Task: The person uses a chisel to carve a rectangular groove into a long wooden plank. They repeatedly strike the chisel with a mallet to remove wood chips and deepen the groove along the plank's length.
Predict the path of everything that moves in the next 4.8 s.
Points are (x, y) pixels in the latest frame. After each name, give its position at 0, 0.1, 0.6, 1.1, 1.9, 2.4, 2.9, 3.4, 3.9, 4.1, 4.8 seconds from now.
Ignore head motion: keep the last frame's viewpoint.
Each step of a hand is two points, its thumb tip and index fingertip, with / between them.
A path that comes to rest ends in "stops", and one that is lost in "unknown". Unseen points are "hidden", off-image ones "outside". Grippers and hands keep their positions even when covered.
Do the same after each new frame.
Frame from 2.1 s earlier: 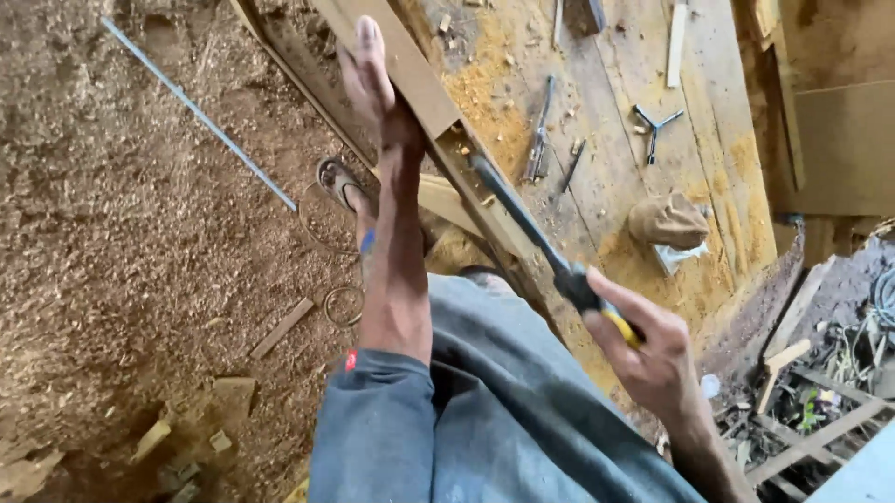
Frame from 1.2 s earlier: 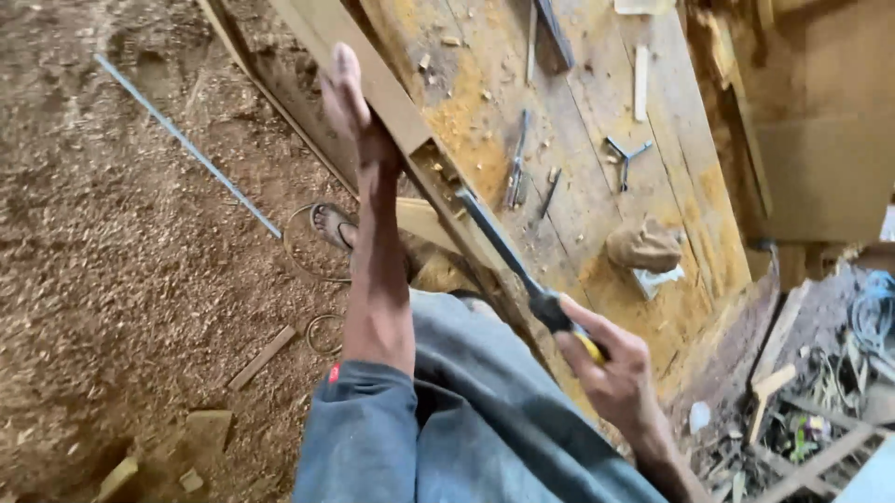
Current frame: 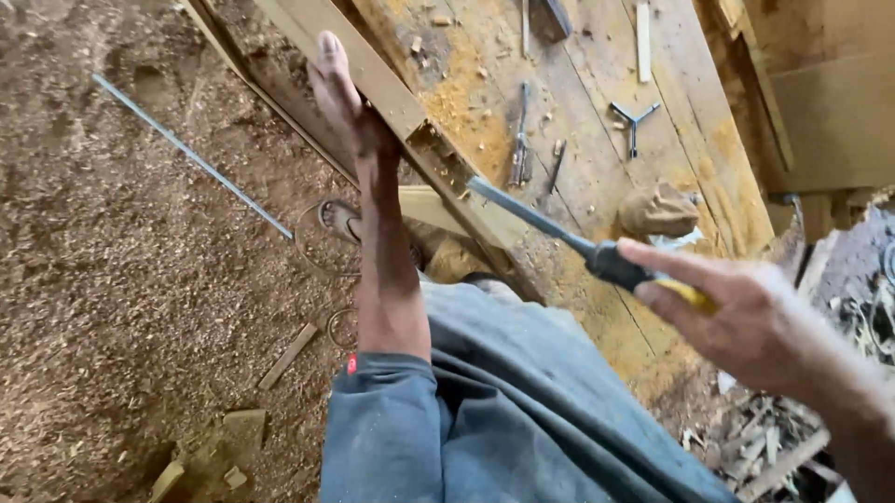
chisel with black and yellow handle: (587, 250) (595, 249) (530, 255) (542, 269) (529, 249) (521, 243) (532, 227) (557, 200) (514, 223) (593, 232) (604, 236)
wooden frame with rectangular grooves: (366, 70) (378, 78) (374, 94) (406, 99) (401, 93) (383, 88) (391, 83) (399, 95) (408, 90) (412, 90) (373, 62)
left hand: (330, 61)/(318, 37) (332, 66)/(318, 37) (315, 77)/(306, 40) (327, 69)/(303, 44) (333, 61)/(307, 32) (305, 69)/(321, 33) (313, 61)/(338, 25) (324, 66)/(341, 37) (329, 62)/(318, 27) (324, 61)/(312, 24) (317, 53)/(312, 33)
right hand: (657, 304)/(629, 252) (656, 305)/(628, 249) (565, 307)/(562, 263) (578, 318)/(575, 273) (559, 288)/(557, 248) (547, 280)/(546, 239) (561, 283)/(565, 241) (579, 263)/(574, 212) (550, 270)/(551, 227) (604, 273)/(588, 253) (636, 306)/(604, 259)

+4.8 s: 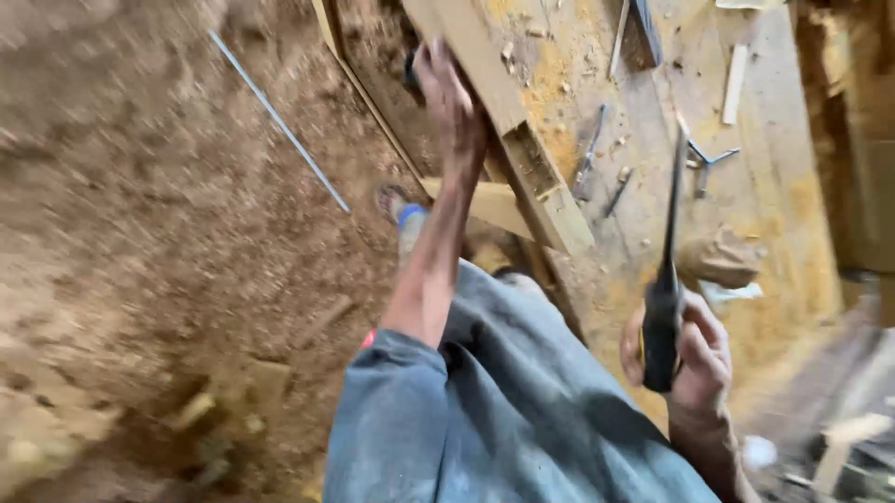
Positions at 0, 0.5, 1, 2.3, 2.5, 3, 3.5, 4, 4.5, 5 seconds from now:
chisel with black and yellow handle: (667, 265) (650, 281) (366, 268) (258, 149) (245, 183) (220, 223) (210, 229) (218, 208) (236, 172) (253, 185)
wooden frame with rectangular grooves: (482, 73) outside (465, 71) (232, 61) (219, 77) (197, 88) (187, 87) (214, 81) (235, 44) (240, 53)
left hand: (440, 59)/(433, 40) (549, 139)/(534, 83) outside/(482, 54) (259, 155)/(358, 177) (235, 174)/(344, 192) (208, 177)/(315, 198) (204, 178)/(305, 201) (238, 174)/(283, 202) (234, 158)/(330, 190) (245, 154)/(345, 185)
right hand: (687, 337)/(663, 288) (617, 303)/(603, 299) (338, 254)/(333, 249) (203, 110)/(238, 155) (202, 146)/(235, 180) (184, 176)/(213, 211) (170, 180)/(195, 221) (187, 174)/(217, 208) (205, 144)/(233, 183) (230, 132)/(250, 175)

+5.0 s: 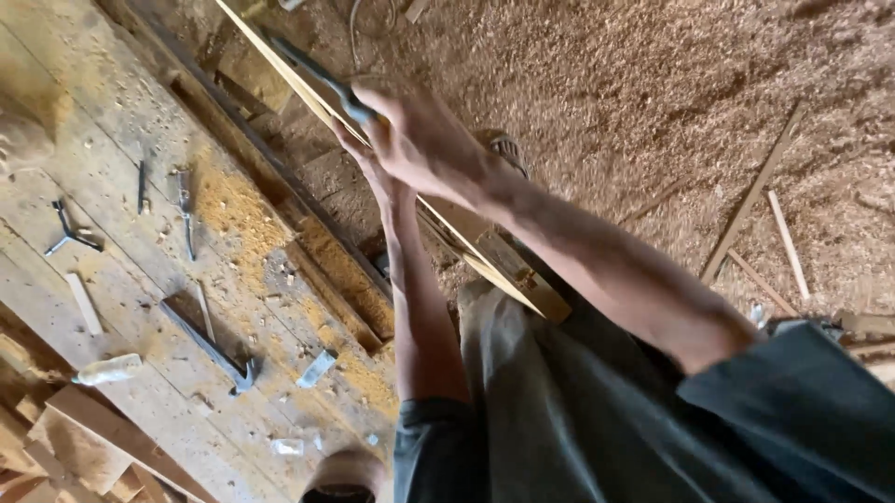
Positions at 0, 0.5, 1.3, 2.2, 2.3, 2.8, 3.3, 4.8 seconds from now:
chisel with black and yellow handle: (340, 91) (336, 94) (332, 104) (358, 96) (354, 102) (353, 113) (352, 109) (566, 172)
wooden frame with rectangular grooves: (432, 208) (429, 204) (432, 210) (437, 191) (440, 200) (431, 204) (435, 203) (345, 278)
left hand: (414, 130)/(337, 122) (410, 135)/(336, 128) (412, 141)/(327, 132) (415, 133)/(339, 132) (413, 133)/(336, 132) (400, 139)/(329, 136) (405, 137)/(332, 133) (329, 228)/(263, 209)
right hand: (367, 131)/(349, 100) (360, 121)/(344, 94) (358, 140)/(340, 119) (384, 128)/(370, 107) (378, 124)/(365, 99) (369, 132)/(357, 106) (377, 133)/(363, 104) (551, 175)/(564, 184)

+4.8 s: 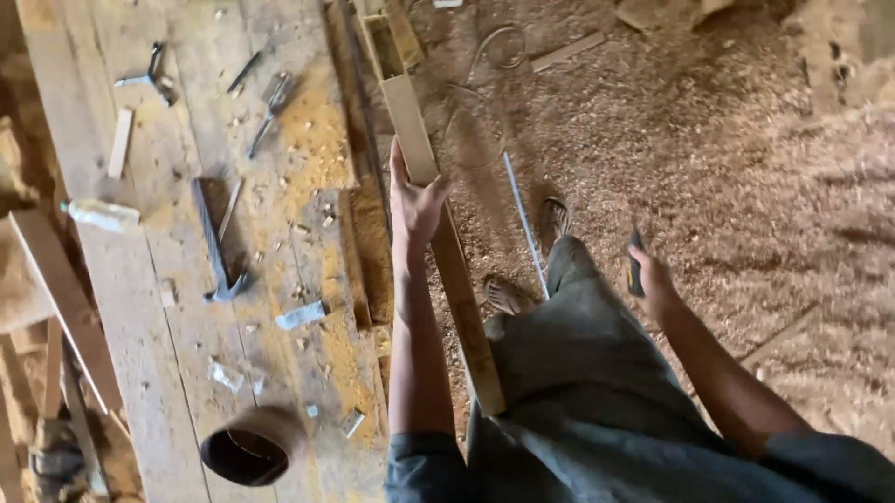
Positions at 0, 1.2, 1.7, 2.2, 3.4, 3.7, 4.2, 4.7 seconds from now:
chisel with black and yellow handle: (635, 251) (521, 41) (502, 47) (505, 32) (452, 24) (446, 33) (463, 11) outside
wooden frame with rectangular grooves: (438, 231) (397, 129) (420, 199) (426, 194) (387, 198) (391, 207) (403, 198) (380, 185)
left hand: (459, 179)/(402, 134) (405, 102)/(382, 130) (411, 78)/(377, 99) (419, 72)/(381, 92) (379, 98)/(347, 124) (386, 103)/(357, 124) (395, 91)/(375, 120) (351, 68)/(326, 103)
right hand: (623, 248)/(625, 262) (581, 22)/(544, 10) (556, 26)/(521, 24) (562, 7)/(523, 7) (497, 12)/(461, 6) (492, 16)/(455, 10) outside outside

